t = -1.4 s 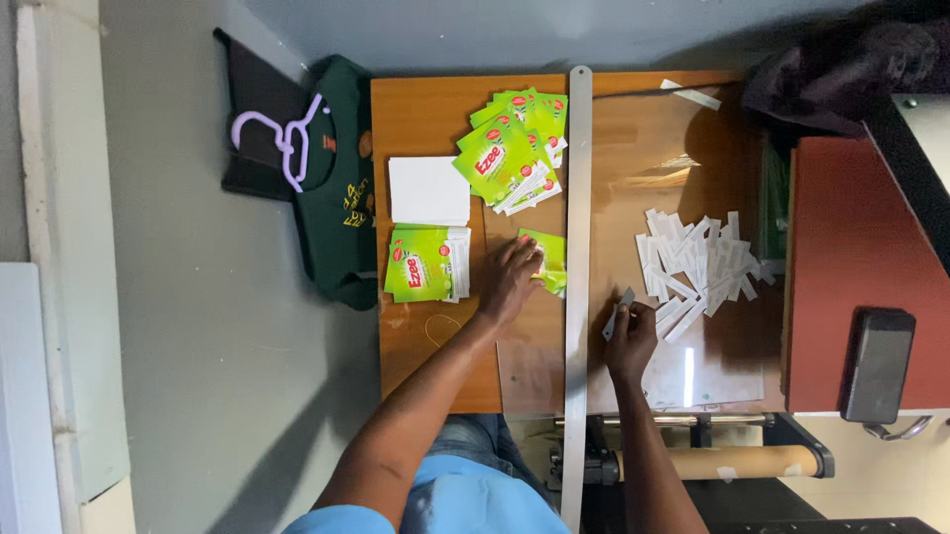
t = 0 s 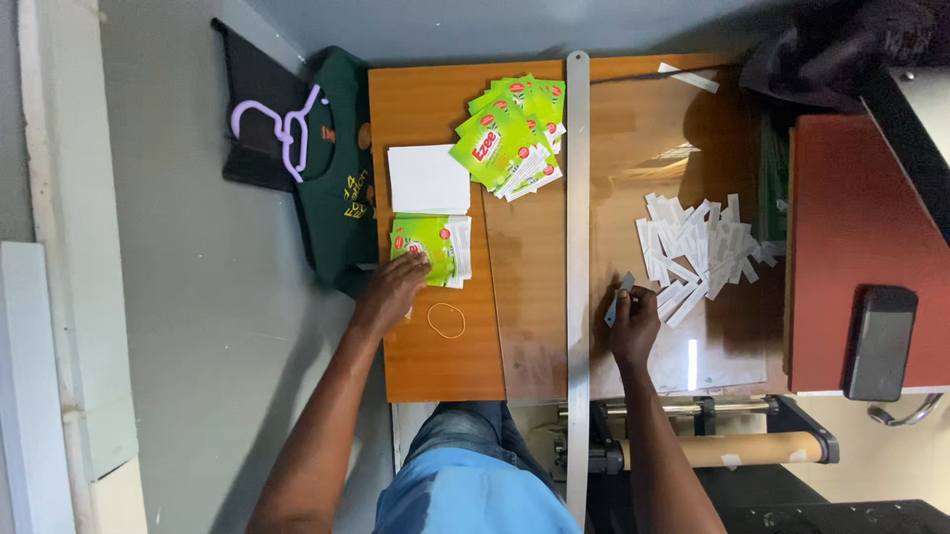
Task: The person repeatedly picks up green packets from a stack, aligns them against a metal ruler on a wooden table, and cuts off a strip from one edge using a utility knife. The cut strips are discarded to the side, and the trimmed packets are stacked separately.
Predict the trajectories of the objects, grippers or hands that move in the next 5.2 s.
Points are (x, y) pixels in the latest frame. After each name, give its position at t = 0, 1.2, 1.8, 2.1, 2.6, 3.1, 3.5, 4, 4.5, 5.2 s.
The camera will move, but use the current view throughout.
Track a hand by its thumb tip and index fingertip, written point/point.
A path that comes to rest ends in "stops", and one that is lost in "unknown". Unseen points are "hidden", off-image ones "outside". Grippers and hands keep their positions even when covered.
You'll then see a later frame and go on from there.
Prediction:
utility knife blade: (617, 300) (599, 306) (584, 323) (586, 323) (586, 321) (586, 321) (586, 323) (601, 247) (586, 233) (599, 255)
green Ezee packet: (425, 251) (562, 245) stops
left hand: (425, 286)/(431, 268) (564, 265)/(573, 232) (564, 264)/(572, 231) (563, 266)/(571, 233) (562, 265)/(571, 233) (560, 263)/(572, 233) (576, 286)/(570, 236) (578, 266)/(577, 229) (575, 268)/(577, 229) (570, 259)/(575, 228)
right hand: (627, 289)/(628, 291) (609, 310)/(609, 303) (558, 338)/(588, 307) (560, 334)/(588, 306) (566, 333)/(588, 307) (565, 333)/(587, 306) (565, 334)/(587, 308) (601, 247)/(607, 232) (592, 229)/(582, 223) (600, 255)/(596, 258)

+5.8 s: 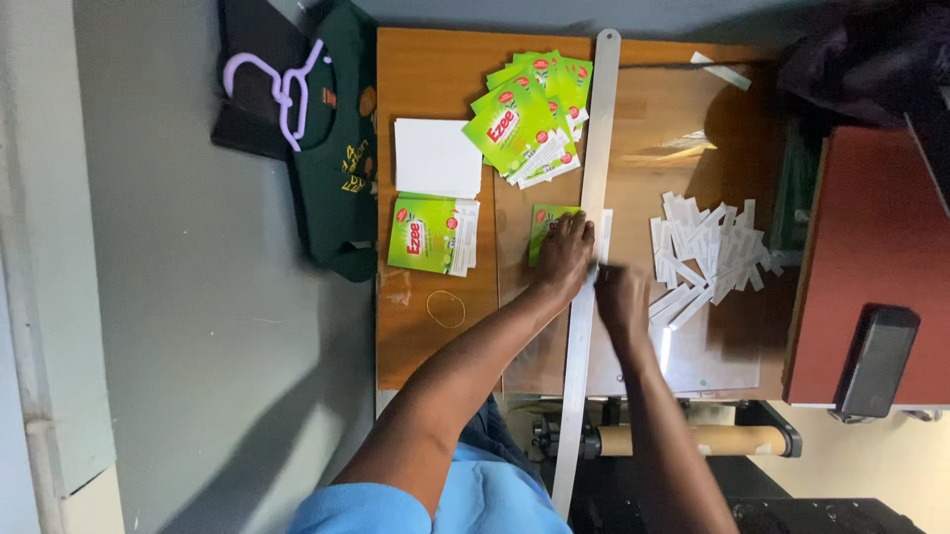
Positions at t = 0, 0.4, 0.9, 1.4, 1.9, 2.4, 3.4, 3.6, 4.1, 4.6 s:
utility knife blade: (595, 274) (613, 272) (649, 261) (623, 296) stops
green Ezee packet: (567, 236) (565, 236) (563, 235) (553, 251) (541, 182) (508, 129) stops
green Ezee packet: (429, 234) (429, 234) (429, 234) (429, 234) (429, 234) (433, 236) (492, 233) (529, 232) (560, 230) (569, 229)
white packet strip: hidden (605, 238) (660, 234) (656, 245) stops
left hand: (581, 257)/(589, 226) (576, 258)/(587, 225) (582, 283)/(587, 225) (555, 280)/(548, 243) (515, 195)/(530, 172) (460, 212)/(464, 183) (474, 250)/(500, 251) (532, 263)/(546, 255) (570, 252)/(581, 218) (578, 249)/(588, 217)
right hand: (601, 264)/(599, 267) (613, 267)/(614, 266) (655, 263)/(661, 260) (633, 291)/(635, 291) (637, 289)/(634, 290) stops

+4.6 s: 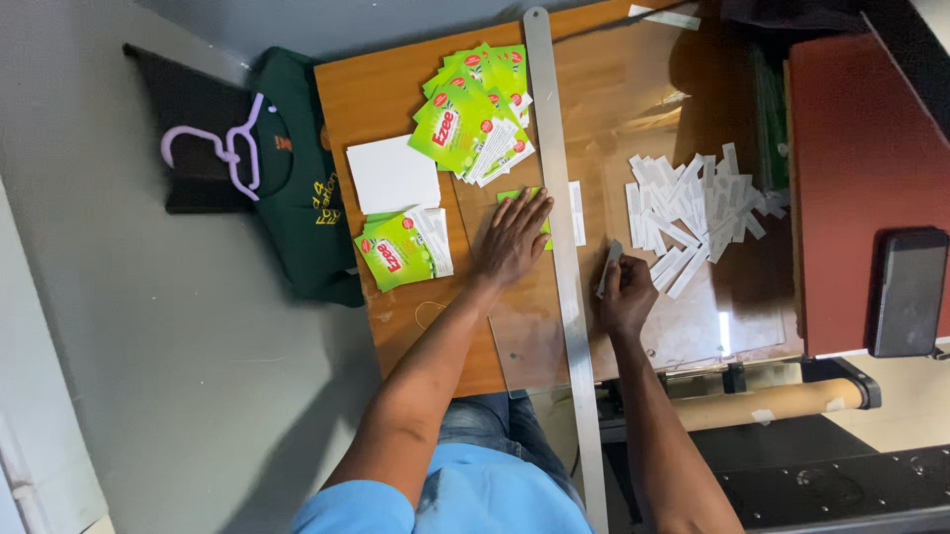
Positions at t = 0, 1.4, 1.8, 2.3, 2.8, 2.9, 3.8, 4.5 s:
utility knife blade: (609, 268) (607, 267) (582, 213) (566, 201) (573, 273) (581, 259) (572, 278) (562, 220)
left hand: (549, 235)/(551, 201) (553, 236)/(551, 202) (565, 268)/(551, 205) (569, 268)/(556, 204) (562, 262)/(549, 199) (563, 261)/(550, 201) (561, 238)/(554, 206) (548, 224)/(546, 203)
right hand: (619, 260)/(620, 262) (618, 263)/(619, 260) (583, 204)/(588, 196) (578, 185)/(565, 186) (578, 280)/(572, 270) (580, 258)/(582, 248) (580, 284)/(575, 278) (574, 207)/(582, 212)

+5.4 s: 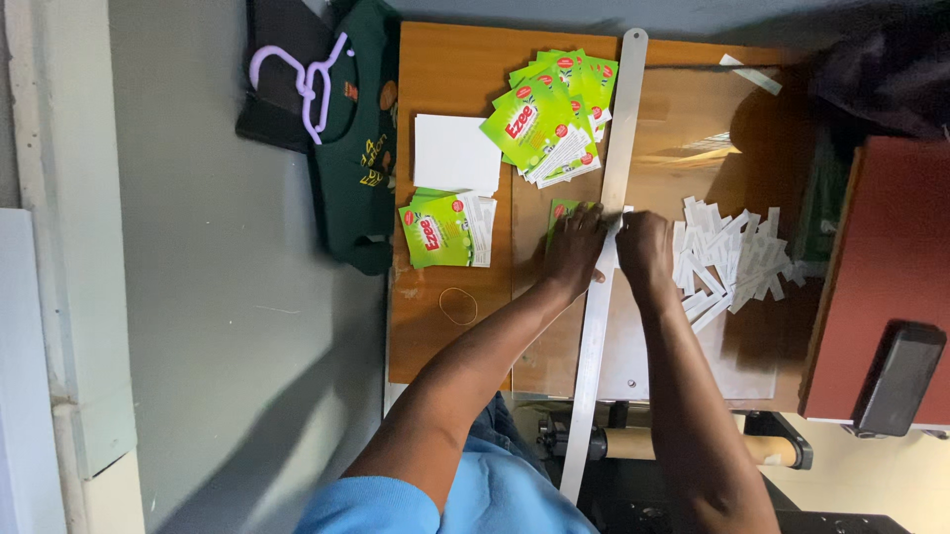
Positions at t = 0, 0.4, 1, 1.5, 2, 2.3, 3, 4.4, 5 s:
utility knife blade: (615, 227) (615, 290) (694, 257) (642, 297) stops
green Ezee packet: (588, 234) (588, 235) (584, 231) (561, 245) (525, 135) (525, 124) stops
green Ezee packet: (442, 231) (442, 231) (442, 231) (442, 231) (442, 231) (449, 231) (504, 235) (590, 232) (589, 231)
white packet strip: hidden (625, 238) (696, 234) stops
left hand: (610, 287)/(606, 222) (598, 257)/(603, 221) (602, 282)/(605, 219) (571, 268)/(583, 242) (536, 164)/(550, 123) (469, 241)/(467, 206) (490, 256)/(512, 252) (600, 261)/(608, 223) (602, 264)/(608, 223)
right hand: (628, 230)/(619, 223) (617, 296)/(613, 282) (701, 261)/(704, 254) (657, 292)/(659, 292) stops

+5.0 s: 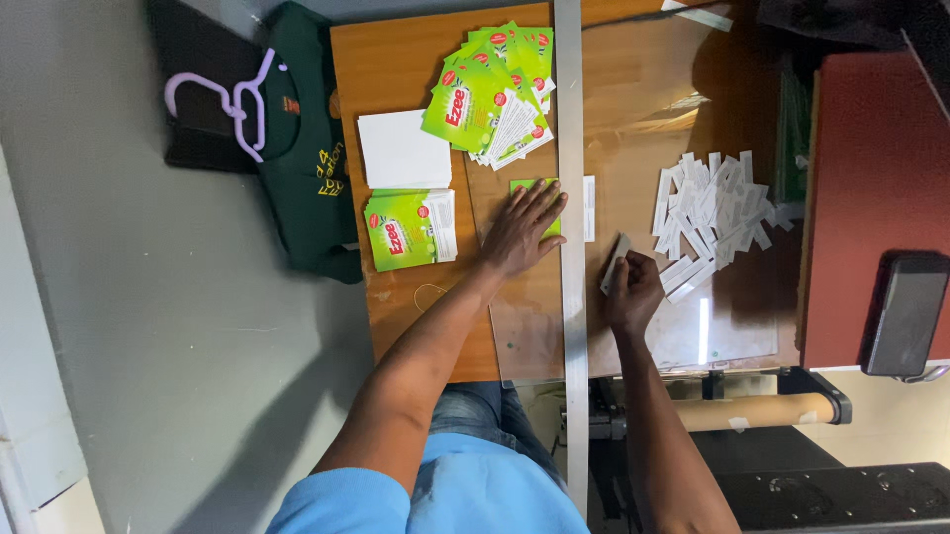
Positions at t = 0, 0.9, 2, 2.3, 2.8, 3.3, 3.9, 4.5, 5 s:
utility knife blade: (615, 264) (597, 194) (594, 217) (577, 182) (589, 277) (616, 225) (622, 257) (614, 252) (614, 251)
green Ezee packet: (551, 209) (550, 212) (552, 210) (548, 211) (549, 211) (541, 212) (512, 234) (503, 229) (471, 119)
white packet strip: hidden hidden hidden hidden (585, 210) (621, 203) (642, 214) stops
left hand: (569, 240)/(567, 197) (572, 265)/(566, 199) (579, 260)/(567, 196) (569, 261)/(563, 199) (569, 264)/(563, 198) (568, 264)/(562, 199) (519, 255)/(522, 225) (529, 251)/(526, 223) (490, 156)/(498, 107)
right hand: (627, 259)/(627, 256) (598, 194)/(598, 178) (594, 213)/(592, 215) (593, 182)/(583, 165) (585, 293)/(585, 274) (610, 225)/(621, 226) (629, 258)/(639, 249) (614, 267)/(622, 250) (616, 265)/(621, 245)

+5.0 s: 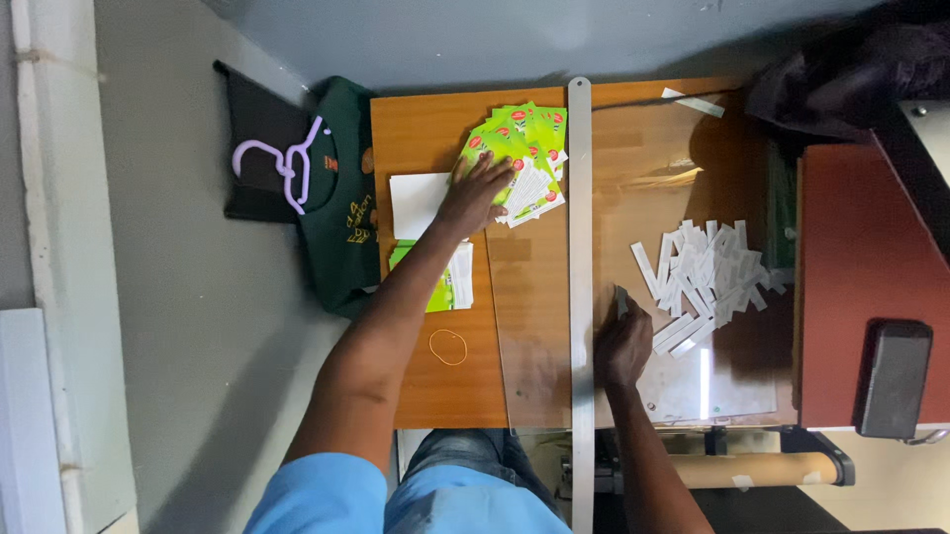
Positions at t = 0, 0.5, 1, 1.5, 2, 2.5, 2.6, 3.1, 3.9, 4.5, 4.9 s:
green Ezee packet: (435, 279) (430, 278) (464, 262) (542, 261) (563, 259) stops
left hand: (507, 211)/(516, 169) (423, 321)/(427, 284) (445, 285)/(460, 278) (544, 291)/(554, 269) (575, 288)/(577, 246) (579, 287)/(577, 254) (579, 286)/(579, 256) (577, 282)/(579, 256) (575, 280)/(580, 256) (575, 280)/(580, 258) (582, 304)/(579, 256)

